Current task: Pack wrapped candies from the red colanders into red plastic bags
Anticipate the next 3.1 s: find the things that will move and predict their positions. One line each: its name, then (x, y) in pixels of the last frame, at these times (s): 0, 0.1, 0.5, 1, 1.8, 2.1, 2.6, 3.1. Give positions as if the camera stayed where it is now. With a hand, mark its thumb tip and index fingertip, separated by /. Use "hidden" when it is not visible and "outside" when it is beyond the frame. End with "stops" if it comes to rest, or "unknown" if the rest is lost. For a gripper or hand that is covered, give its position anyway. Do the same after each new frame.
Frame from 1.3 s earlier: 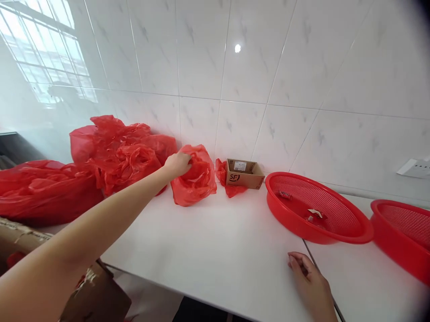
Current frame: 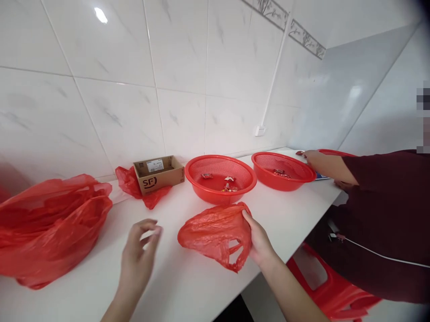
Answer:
empty red plastic bag: (215, 234) (213, 241) (189, 227) (190, 247) (171, 277) (175, 277) (180, 279) (181, 277)
handful of wrapped candies: (230, 184) (230, 184) (230, 184) (230, 184) (229, 208) (234, 209) (238, 205) (236, 194)
left hand: (164, 231)/(161, 230) (202, 264)/(193, 229) (168, 233)/(173, 249) (159, 232)/(162, 236) (147, 249)/(150, 226) (150, 251)/(153, 229) (155, 248)/(156, 230) (153, 248)/(156, 230)
right hand: (244, 209)/(236, 211) (236, 211)/(227, 214) (210, 223)/(209, 213) (225, 209)/(223, 197) (231, 219)/(225, 205) (234, 218)/(234, 215) (240, 217)/(238, 212) (236, 200)/(231, 200)

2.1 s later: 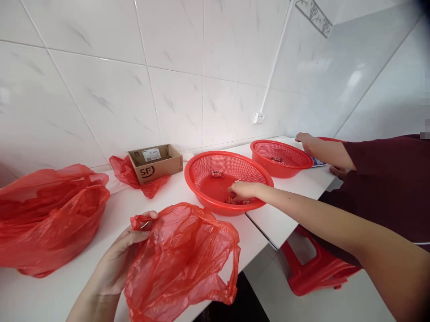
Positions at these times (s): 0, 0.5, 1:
handful of wrapped candies: (233, 196) (237, 192) (235, 182)
right hand: (234, 204)/(234, 201) (240, 203)/(238, 198) (237, 187)/(232, 187)

